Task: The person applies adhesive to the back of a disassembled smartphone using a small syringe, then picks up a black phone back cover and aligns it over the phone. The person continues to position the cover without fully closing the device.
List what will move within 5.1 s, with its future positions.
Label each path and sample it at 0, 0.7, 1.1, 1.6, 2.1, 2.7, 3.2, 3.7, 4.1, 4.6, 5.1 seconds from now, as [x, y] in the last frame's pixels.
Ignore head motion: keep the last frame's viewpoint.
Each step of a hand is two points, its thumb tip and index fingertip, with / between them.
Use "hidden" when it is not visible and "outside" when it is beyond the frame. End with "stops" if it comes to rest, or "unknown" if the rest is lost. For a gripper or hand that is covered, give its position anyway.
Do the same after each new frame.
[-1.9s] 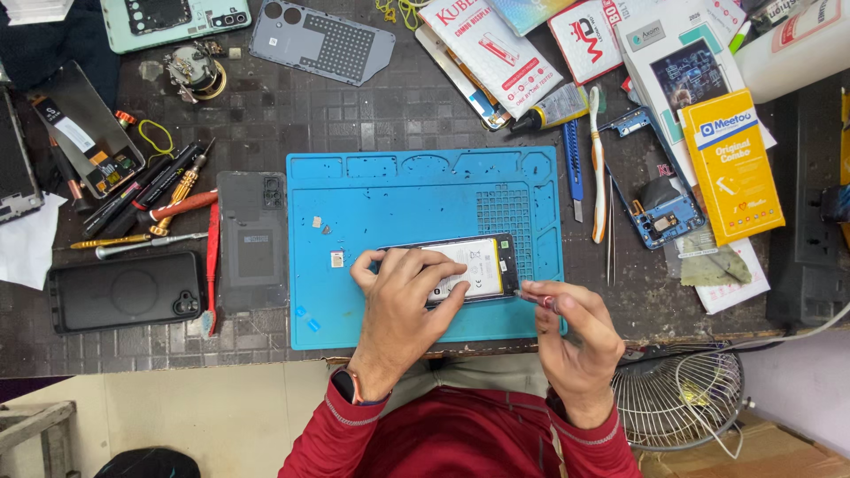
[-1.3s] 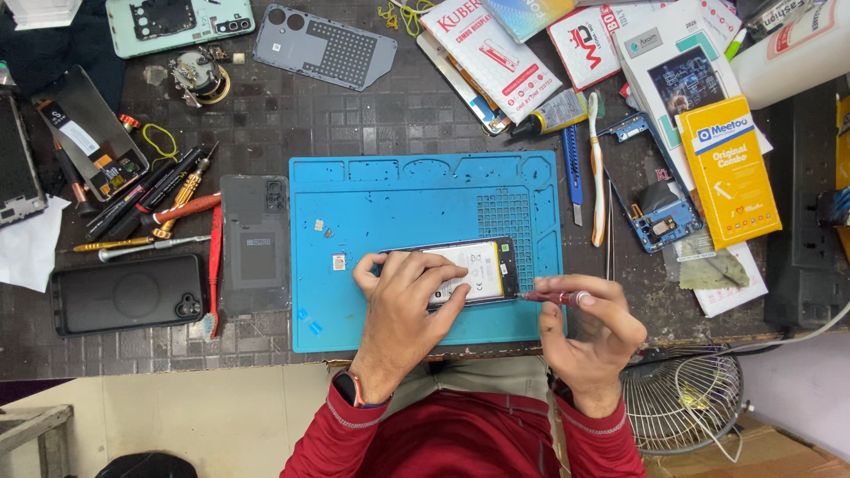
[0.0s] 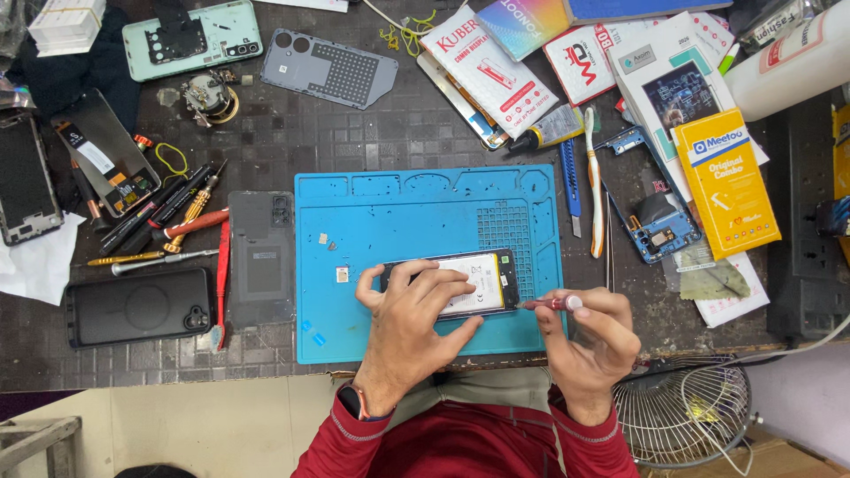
pink precision screwdriver: [552, 304] [545, 308] [543, 304] [549, 315] [547, 317] [580, 304] [576, 299] [603, 304] [621, 293] [583, 317] [561, 315]
left hand: [477, 322]/[469, 290] [475, 320]/[467, 291] [474, 319]/[466, 290] [476, 320]/[460, 264] [476, 323]/[457, 250] [422, 206]/[413, 181] [419, 186]/[412, 185] [405, 181]/[396, 187] [417, 248]/[425, 250] [450, 300]/[463, 327] [460, 308]/[472, 329]
right hand: [539, 307]/[585, 305] [535, 310]/[569, 293] [538, 312]/[568, 299] [537, 312]/[576, 311] [539, 321]/[567, 318] [572, 307]/[624, 294] [568, 303]/[616, 286] [594, 306]/[658, 293] [597, 301]/[672, 274] [536, 322]/[672, 299] [512, 320]/[643, 291]

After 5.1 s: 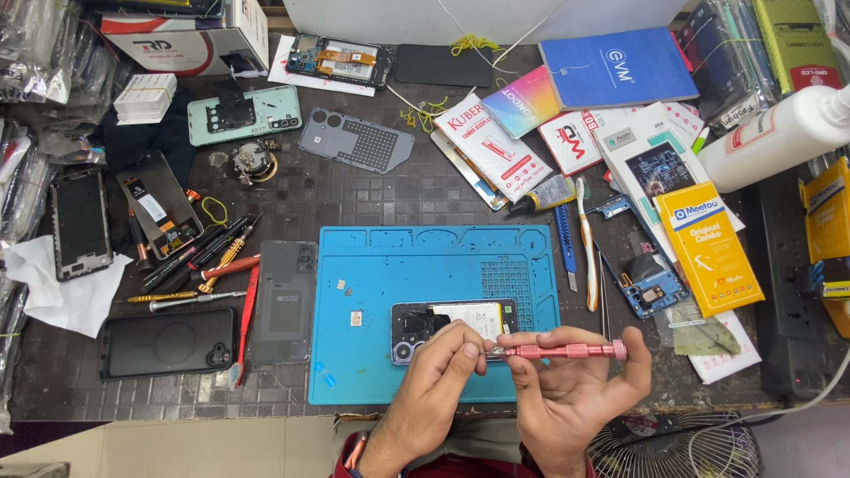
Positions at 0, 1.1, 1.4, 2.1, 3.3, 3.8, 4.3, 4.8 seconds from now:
pink precision screwdriver: [560, 352] [546, 339] [507, 323] [448, 316] [406, 317] [400, 318] stops
left hand: [470, 341]/[481, 363] [437, 354]/[399, 316] [440, 375]/[390, 305] [445, 369]/[394, 302] [434, 363]/[395, 301] [432, 362]/[396, 303] [428, 358]/[398, 304] [436, 362]/[396, 302]
right hand: [517, 357]/[631, 329] [522, 342]/[613, 311] [484, 326]/[542, 307] [439, 335]/[463, 296] [405, 336]/[416, 303] [384, 346]/[386, 321] [400, 334]/[398, 308] [399, 337]/[398, 313]

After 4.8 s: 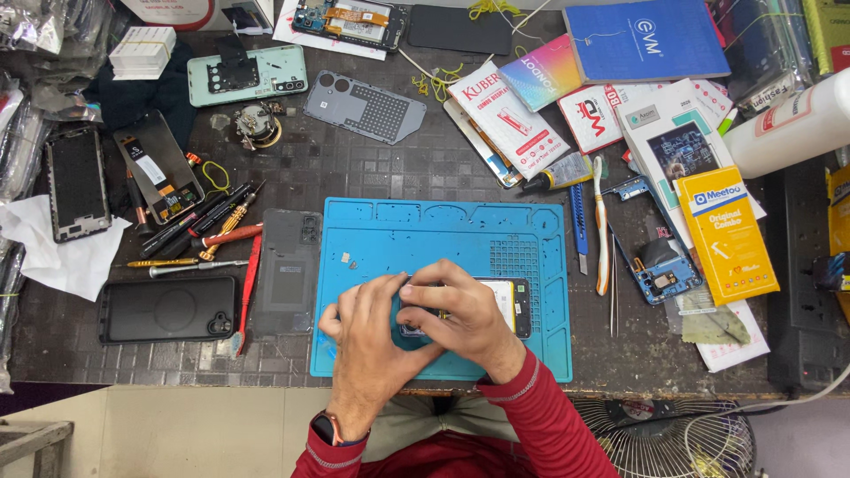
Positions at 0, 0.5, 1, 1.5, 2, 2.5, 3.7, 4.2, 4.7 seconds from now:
pink precision screwdriver: [405, 293] hidden hidden hidden hidden hidden [472, 176] [528, 241] [524, 291]
left hand: [441, 342]/[402, 279] [431, 339]/[401, 280] [425, 336]/[403, 280] [434, 342]/[403, 282] [427, 340]/[403, 281] [446, 346]/[401, 280] [448, 349]/[399, 279] [447, 339]/[398, 279] [445, 338]/[417, 288]
right hand: [404, 315]/[405, 291] [403, 322]/[396, 302] [406, 328]/[407, 305] [402, 323]/[401, 301] [407, 328]/[394, 308] [414, 285]/[418, 259] [470, 190]/[488, 132] [523, 246]/[565, 208] [503, 298]/[564, 258]

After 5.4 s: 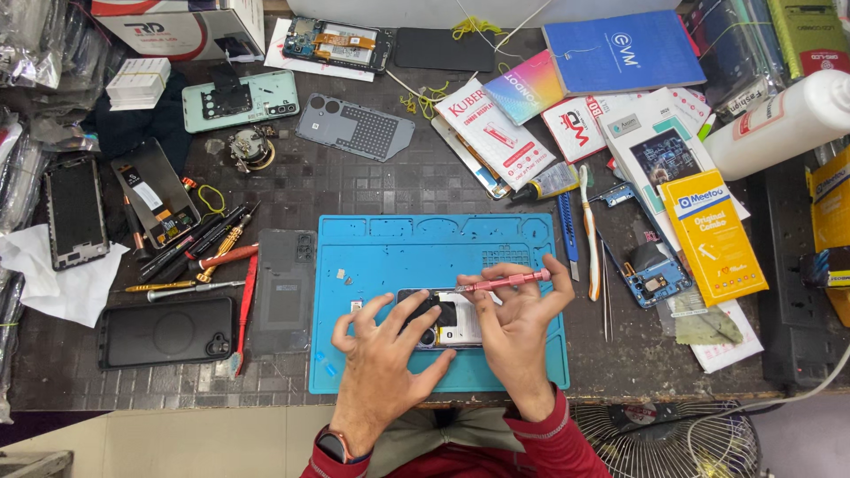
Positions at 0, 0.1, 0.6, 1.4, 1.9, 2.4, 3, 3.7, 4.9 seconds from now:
pink precision screwdriver: [499, 283] [493, 280] [492, 286] [477, 286] [479, 281] [479, 281] [478, 280] [463, 292] hidden
right hand: [479, 294]/[536, 254] [472, 293]/[528, 252] [471, 298]/[525, 260] [462, 299]/[503, 260] [462, 294]/[502, 256] [461, 294]/[501, 256] [461, 292]/[500, 255] [449, 305]/[477, 277] [432, 290]/[465, 285]

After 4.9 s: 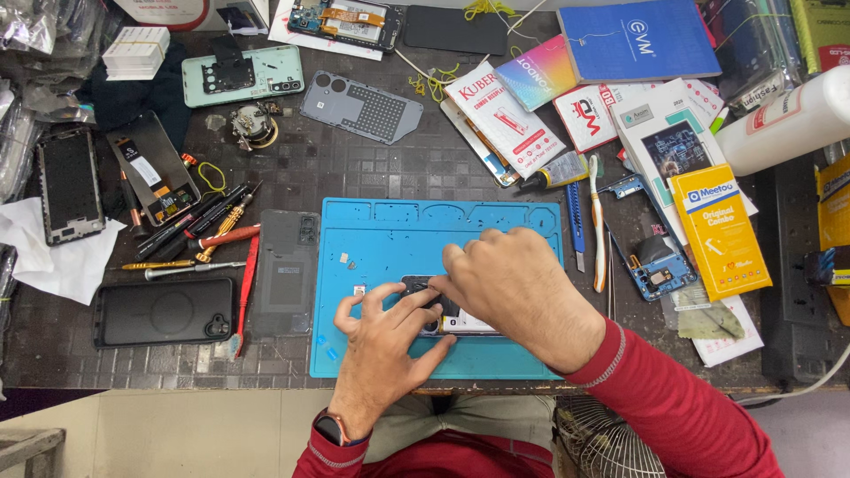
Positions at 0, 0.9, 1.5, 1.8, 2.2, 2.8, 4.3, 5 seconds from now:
left hand: [448, 342]/[437, 314] [447, 340]/[435, 314] [446, 340]/[436, 315] [446, 340]/[436, 314] [447, 341]/[435, 314] [446, 341]/[436, 313] [394, 331]/[357, 290] [360, 321]/[328, 301]
right hand: [438, 277]/[472, 273] [432, 285]/[456, 264] [432, 269]/[455, 253] [437, 274]/[459, 254] [426, 271]/[459, 262] [435, 274]/[460, 251] [596, 313]/[616, 319] [590, 315]/[606, 327]

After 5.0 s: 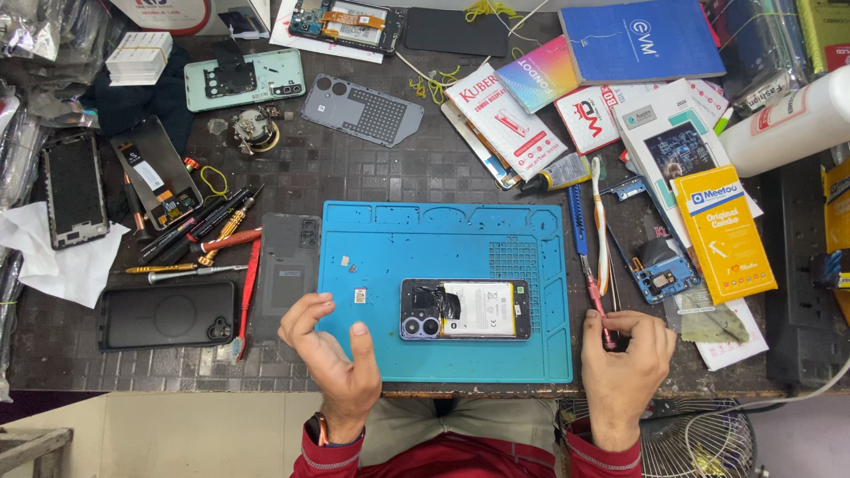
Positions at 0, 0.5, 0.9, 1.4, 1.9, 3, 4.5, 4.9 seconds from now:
pink precision screwdriver: [596, 304] [598, 302] [598, 302] [598, 302] [598, 302] [598, 302] [603, 298] [616, 301]
gray phone back cover with black grid pattern: [363, 110] [363, 110] [363, 110] [358, 105] [349, 108] [484, 318] [385, 170] [413, 160]
left hand: [360, 323]/[327, 303] [355, 327]/[331, 311] [341, 331]/[325, 314] [362, 329]/[342, 317] [365, 326]/[347, 316] [453, 347]/[436, 326] [378, 173]/[380, 166] [487, 215]/[487, 203]
right hand: [593, 316]/[608, 328] [602, 318]/[633, 315] [535, 242]/[603, 203] [393, 140]/[421, 75] [385, 157]/[396, 92] [502, 358]/[493, 336] [596, 312]/[619, 306] [619, 316]/[632, 311]

